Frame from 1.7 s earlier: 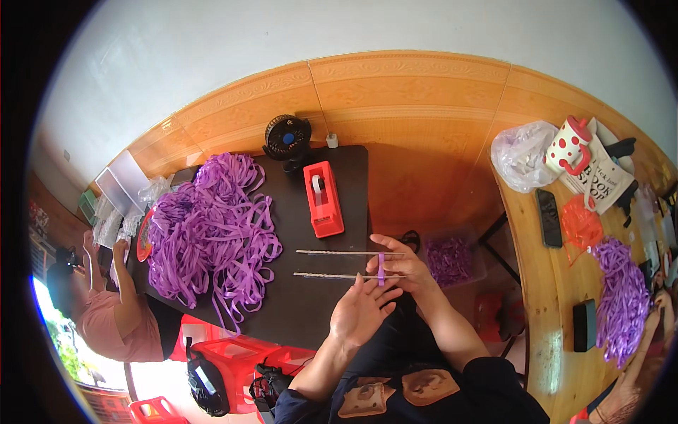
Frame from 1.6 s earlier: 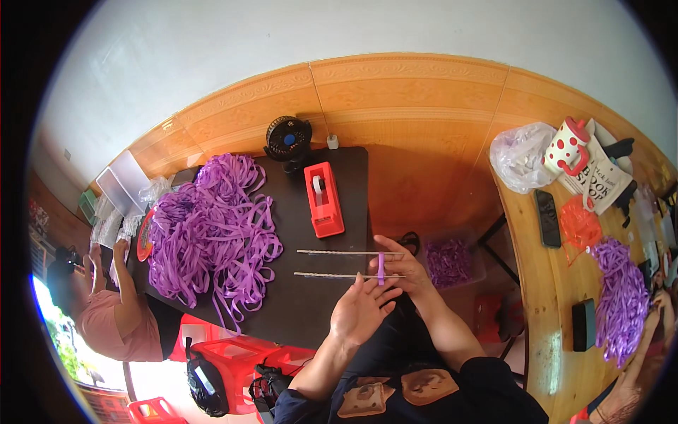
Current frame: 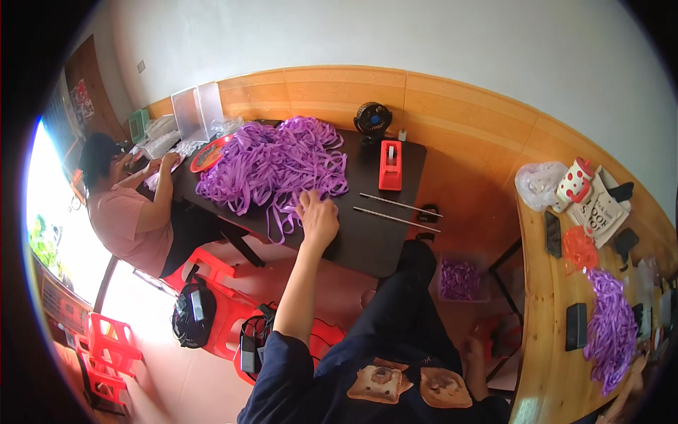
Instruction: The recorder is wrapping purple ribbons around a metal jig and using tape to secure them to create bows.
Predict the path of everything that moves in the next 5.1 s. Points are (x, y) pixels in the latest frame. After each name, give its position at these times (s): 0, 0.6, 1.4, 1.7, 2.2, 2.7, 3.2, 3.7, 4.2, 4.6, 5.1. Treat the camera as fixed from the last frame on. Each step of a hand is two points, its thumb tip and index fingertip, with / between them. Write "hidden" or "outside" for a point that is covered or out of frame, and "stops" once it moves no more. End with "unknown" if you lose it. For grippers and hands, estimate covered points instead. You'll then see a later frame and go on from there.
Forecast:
long purple ribbon loop: hidden (350, 240) (360, 241) (355, 205) (405, 249) (453, 276) (454, 275) (438, 274) (425, 278) (433, 280) (427, 283)
left hand: (336, 215)/(331, 209) (389, 276)/(390, 272) (318, 198)/(320, 192) (306, 168)/(307, 162) (328, 232)/(334, 212) (386, 246)/(396, 234) (437, 303)/(446, 299) (428, 292)/(433, 280) (425, 284)/(428, 257) (421, 282)/(427, 279) (424, 279)/(424, 284)
right hand: (467, 338)/(465, 335) (425, 303)/(426, 292) (392, 271)/(388, 267) (410, 257)/(410, 252) (467, 267)/(471, 262) (479, 275)/(478, 271) (480, 251)/(481, 242) (444, 290)/(436, 277) (433, 287)/(427, 267) (440, 276)/(437, 265) (430, 278)/(432, 271)

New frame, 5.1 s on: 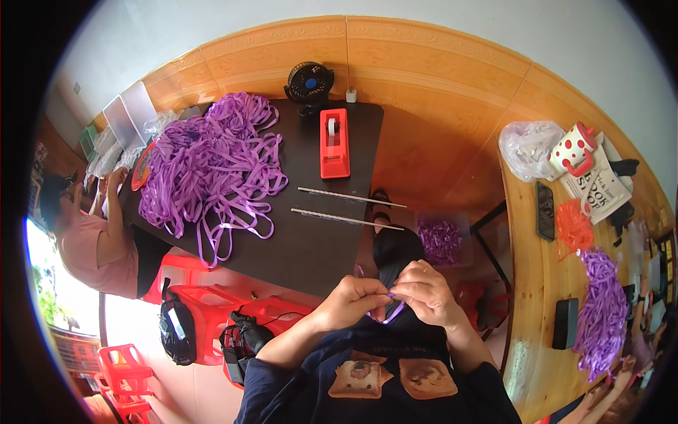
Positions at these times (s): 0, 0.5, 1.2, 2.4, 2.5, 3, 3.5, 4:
long purple ribbon loop: (391, 304) (392, 286) (402, 219) (380, 259) (379, 258) (376, 262) stops
left hand: (387, 300)/(389, 303) (385, 290)/(392, 294) (396, 238)/(400, 232) (370, 316)/(378, 314) (369, 317)/(376, 315) (357, 323)/(360, 313) (359, 326)/(359, 319) (367, 304)/(366, 302)
right hand: (395, 297)/(396, 292) (412, 281)/(409, 272) (412, 201)/(409, 195) (362, 295)/(362, 297) (361, 307)/(360, 308) (359, 327)/(361, 326) stops

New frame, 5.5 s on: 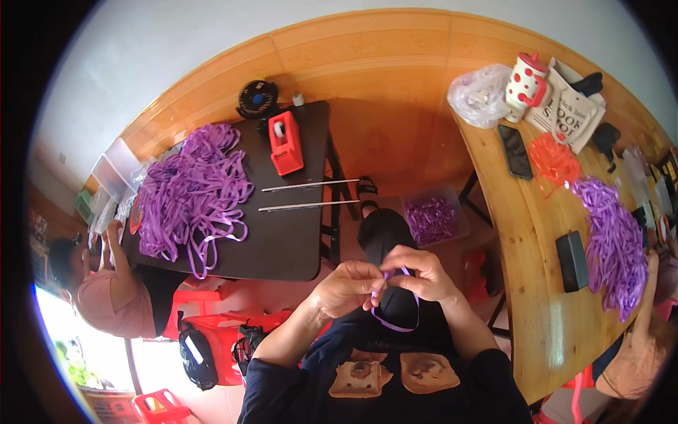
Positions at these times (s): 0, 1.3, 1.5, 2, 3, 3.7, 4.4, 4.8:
long purple ribbon loop: (395, 294) (367, 306) (372, 302) (359, 296) (373, 287) (364, 195) (356, 219) (352, 242)
left hand: (378, 280)/(379, 286) (364, 299)/(364, 302) (362, 292)/(358, 288) (354, 281)/(367, 287) (363, 293)/(368, 296) (363, 217)/(366, 212) (362, 237)/(365, 236) (352, 288)/(354, 287)
right hand: (393, 283)/(387, 268) (371, 292)/(370, 289) (375, 281)/(373, 279) (370, 283)/(368, 278) (383, 269)/(373, 264) (369, 177)/(358, 170) (348, 221)/(346, 219) (355, 284)/(351, 287)

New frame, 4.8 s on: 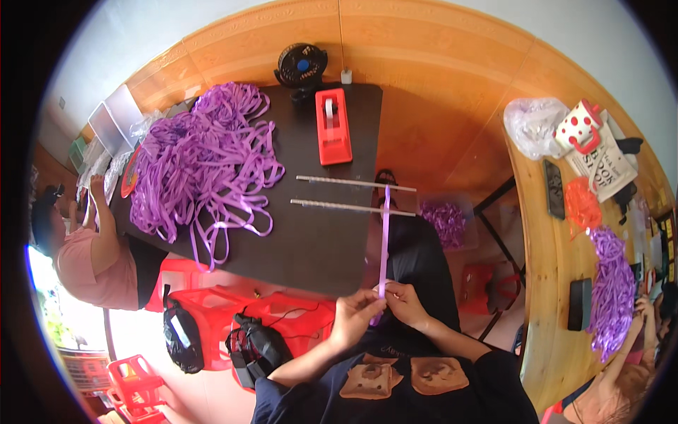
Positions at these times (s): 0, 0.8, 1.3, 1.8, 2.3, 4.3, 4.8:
long purple ribbon loop: (385, 249) (380, 261) (382, 253) (385, 247) (389, 237) (397, 201) (395, 203)
left hand: (381, 301)/(383, 299) (378, 291)/(379, 278) (378, 277)/(377, 275) (380, 281)/(379, 279) (386, 288)/(387, 285) (387, 224)/(397, 222) (393, 226)/(402, 223)
right hand: (380, 293)/(374, 295) (372, 328)/(363, 327) (375, 326)/(364, 324) (396, 299)/(392, 294) (389, 270)/(384, 262) outside/(517, 412) outside

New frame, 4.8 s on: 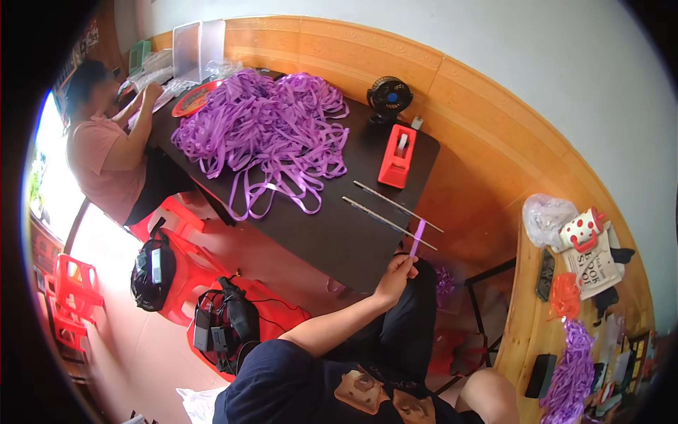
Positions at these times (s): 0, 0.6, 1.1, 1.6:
long purple ribbon loop: (417, 240) (416, 239) (437, 232) (415, 262)
right hand: outside (413, 245)/(411, 238) (463, 216)/(463, 207) (408, 316)/(410, 309)

